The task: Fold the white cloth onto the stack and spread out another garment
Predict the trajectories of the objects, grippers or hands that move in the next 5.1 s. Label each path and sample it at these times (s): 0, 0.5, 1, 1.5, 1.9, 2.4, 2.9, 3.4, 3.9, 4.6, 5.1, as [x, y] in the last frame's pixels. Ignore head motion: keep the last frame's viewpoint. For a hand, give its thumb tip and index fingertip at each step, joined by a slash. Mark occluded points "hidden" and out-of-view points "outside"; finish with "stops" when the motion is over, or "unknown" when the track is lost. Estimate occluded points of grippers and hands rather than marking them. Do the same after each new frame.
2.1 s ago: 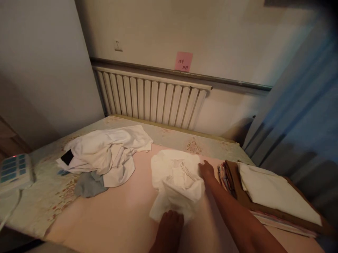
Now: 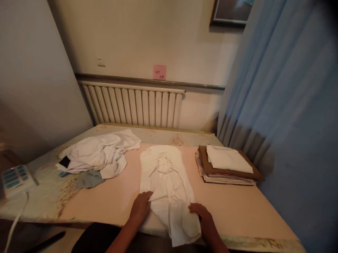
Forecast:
white garment with drawstrings: [167, 186] [167, 189] [166, 191] [166, 194] [167, 193] [167, 191] stops
left hand: [146, 202]/[152, 193] [145, 208]/[148, 210] unknown
right hand: [194, 215]/[191, 212] [194, 214]/[191, 212] [199, 210]/[195, 205] [200, 218]/[196, 209] [205, 215]/[202, 207] [182, 207]/[182, 205] [184, 206]/[182, 209] [184, 205]/[183, 209] [185, 207]/[182, 210] [186, 212]/[182, 213] [186, 213]/[180, 213]

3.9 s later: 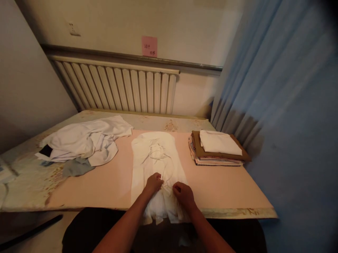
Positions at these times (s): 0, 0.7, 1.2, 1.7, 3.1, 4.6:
left hand: [163, 182]/[162, 178] [163, 181]/[162, 178] [162, 181]/[162, 177] [161, 178]/[161, 172] [157, 175]/[159, 175] [156, 170]/[155, 172]
right hand: [176, 189]/[173, 191] [177, 193]/[173, 194] [177, 193]/[171, 194] [177, 194]/[171, 193] [173, 196]/[173, 198] [176, 200]/[175, 202]

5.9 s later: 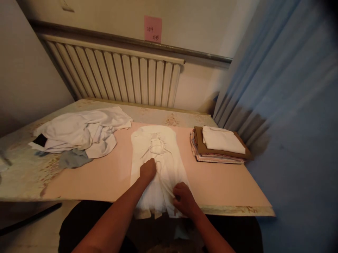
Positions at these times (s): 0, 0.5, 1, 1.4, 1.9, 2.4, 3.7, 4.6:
left hand: [154, 163]/[153, 164] [154, 162]/[153, 164] [153, 161]/[152, 163] [153, 161]/[152, 162] [153, 161]/[152, 162] [160, 182]/[163, 172] [139, 207]/[139, 206] [141, 212]/[139, 206]
right hand: [179, 201]/[179, 200] [179, 202]/[180, 201] [180, 203]/[180, 202] [181, 205]/[180, 204] [176, 201]/[176, 202] [188, 182]/[186, 180] stops

